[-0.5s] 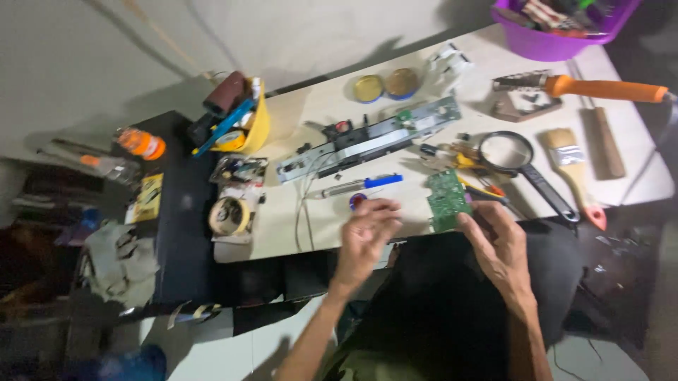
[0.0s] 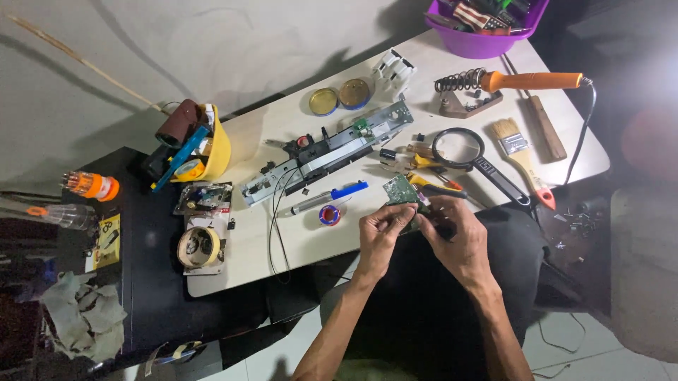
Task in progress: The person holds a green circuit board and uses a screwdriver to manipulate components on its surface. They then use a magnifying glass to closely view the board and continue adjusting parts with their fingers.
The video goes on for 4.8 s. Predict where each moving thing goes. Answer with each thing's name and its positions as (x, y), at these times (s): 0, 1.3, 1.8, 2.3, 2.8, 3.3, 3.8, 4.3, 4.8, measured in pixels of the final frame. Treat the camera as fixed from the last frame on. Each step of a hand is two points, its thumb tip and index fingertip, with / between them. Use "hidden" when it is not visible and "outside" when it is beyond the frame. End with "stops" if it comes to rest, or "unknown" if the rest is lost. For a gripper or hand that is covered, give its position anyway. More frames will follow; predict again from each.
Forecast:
green circuit board: (403, 196) (382, 198) (387, 197) (396, 188) (402, 189) (401, 192) (405, 194) (412, 193) (416, 189)
left hand: (412, 209)/(414, 204) (370, 206)/(391, 185) (367, 188)/(396, 181) (377, 186)/(400, 170) (384, 192)/(403, 170) (386, 199)/(406, 176) (391, 200)/(407, 176) (394, 199)/(416, 175) (394, 201)/(419, 176)
right hand: (417, 218)/(430, 204) (428, 209)/(423, 209) (420, 217)/(426, 206) (423, 214)/(430, 205) (428, 209)/(431, 204) (426, 212)/(429, 202) (426, 212)/(431, 199) (428, 213)/(432, 199) (417, 209)/(418, 197)

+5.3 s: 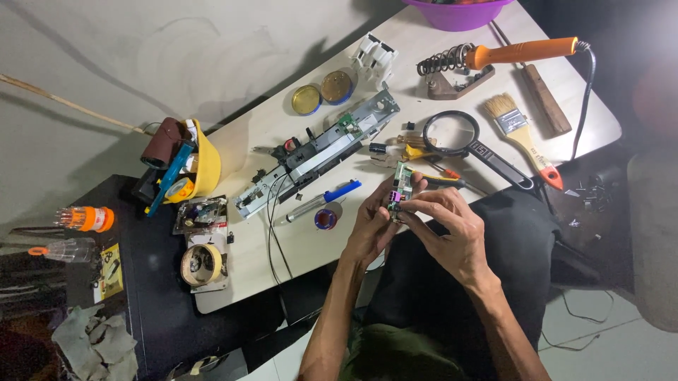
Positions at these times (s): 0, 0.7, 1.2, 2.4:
left hand: (382, 208)/(406, 173) (384, 210)/(405, 171) (390, 214)/(403, 170) (413, 220)/(400, 170)

